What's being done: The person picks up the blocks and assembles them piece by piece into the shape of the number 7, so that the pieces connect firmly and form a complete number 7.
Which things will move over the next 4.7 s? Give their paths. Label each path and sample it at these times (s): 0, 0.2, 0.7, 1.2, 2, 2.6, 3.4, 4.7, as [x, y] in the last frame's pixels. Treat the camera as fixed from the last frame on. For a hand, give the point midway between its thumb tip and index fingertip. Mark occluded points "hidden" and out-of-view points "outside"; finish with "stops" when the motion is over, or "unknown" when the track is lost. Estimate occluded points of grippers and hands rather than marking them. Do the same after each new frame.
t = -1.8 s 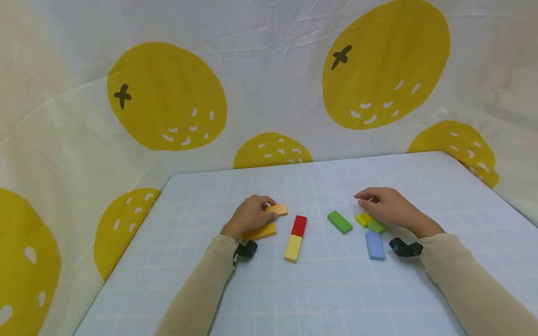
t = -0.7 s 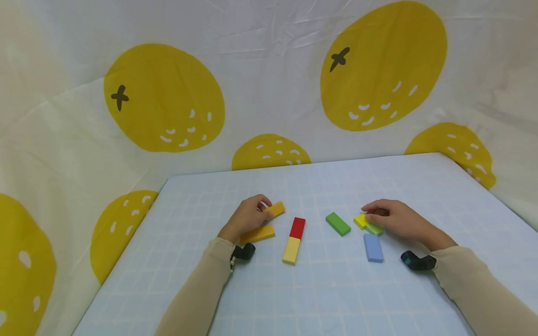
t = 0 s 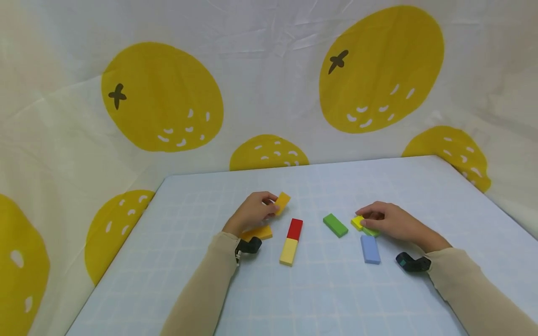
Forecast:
short orange block: [282, 203] [284, 202] [290, 203] [292, 200] [299, 203] [300, 206] stops
left hand: [278, 207] [282, 207] [286, 207] [289, 205] [294, 208] [298, 205] [300, 207] [300, 210]

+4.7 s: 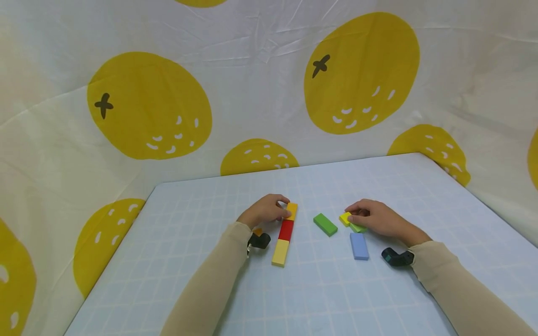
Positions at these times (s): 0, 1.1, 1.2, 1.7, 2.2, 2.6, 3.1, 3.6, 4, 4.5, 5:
long orange block: [257, 231] [257, 231] [257, 231] [257, 231] [257, 231] [257, 231] [257, 231] [257, 231] [257, 231] [250, 240] [251, 239]
left hand: [290, 211] [289, 212] [289, 212] [287, 211] [279, 213] [271, 217] [262, 218] [252, 229] [255, 232] stops

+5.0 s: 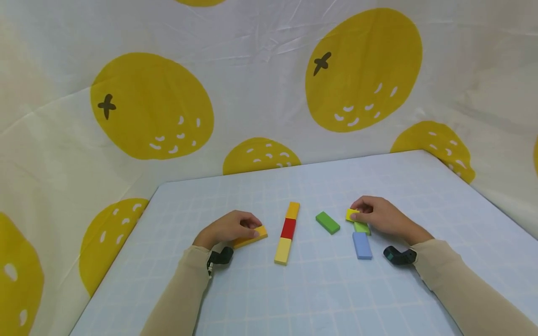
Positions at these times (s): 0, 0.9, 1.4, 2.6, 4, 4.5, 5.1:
small yellow square block: [352, 215] [354, 207] [339, 201] [318, 194] [297, 198] stops
long orange block: [250, 237] [250, 238] [248, 239] [251, 238] [242, 241] stops
right hand: [352, 215] [354, 206] [340, 199] [318, 193] [299, 196] stops

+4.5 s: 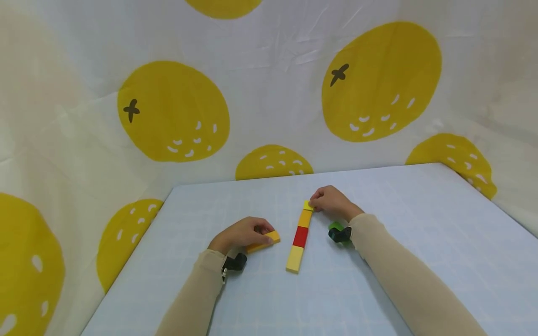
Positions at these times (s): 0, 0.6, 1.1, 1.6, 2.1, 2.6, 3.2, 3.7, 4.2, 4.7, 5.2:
right hand: [310, 204] [310, 205] [310, 205] [310, 206] [310, 206] [311, 206] [320, 197] [333, 199] [345, 208] [358, 210] [366, 216]

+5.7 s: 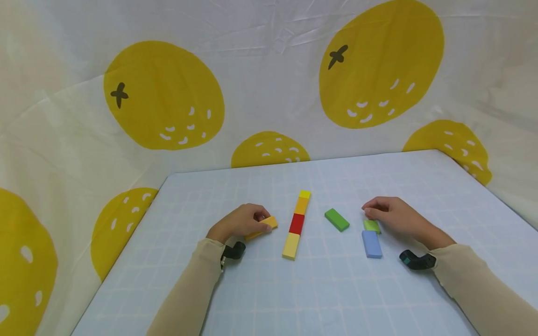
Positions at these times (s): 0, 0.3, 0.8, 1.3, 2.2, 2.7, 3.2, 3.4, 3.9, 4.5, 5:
long orange block: [261, 229] [261, 227] [260, 221] [260, 211] [268, 204] [282, 197] [286, 193] [290, 189] [299, 182] [304, 179] [302, 177]
left hand: [269, 227] [268, 225] [266, 212] [262, 199] [266, 193] [280, 187] [285, 184] [287, 180] [297, 173] [305, 172] [303, 171]
right hand: [364, 212] [366, 217] [368, 219] [367, 227] stops

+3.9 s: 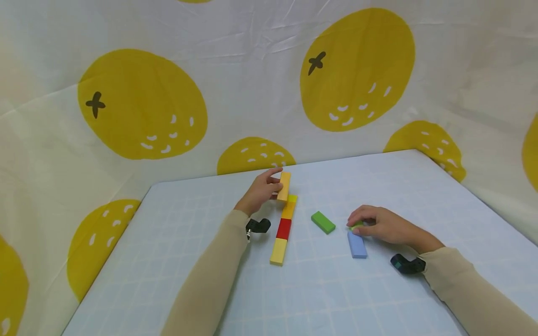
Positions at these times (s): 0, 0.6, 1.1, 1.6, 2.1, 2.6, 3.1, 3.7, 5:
long orange block: [284, 186] [290, 182] [287, 181] [290, 182] [292, 183] [292, 184] [290, 184] [292, 185] [296, 186]
left hand: [282, 177] [290, 176] [288, 174] [290, 177] [292, 179] [293, 180] [289, 181] [289, 181] [294, 187]

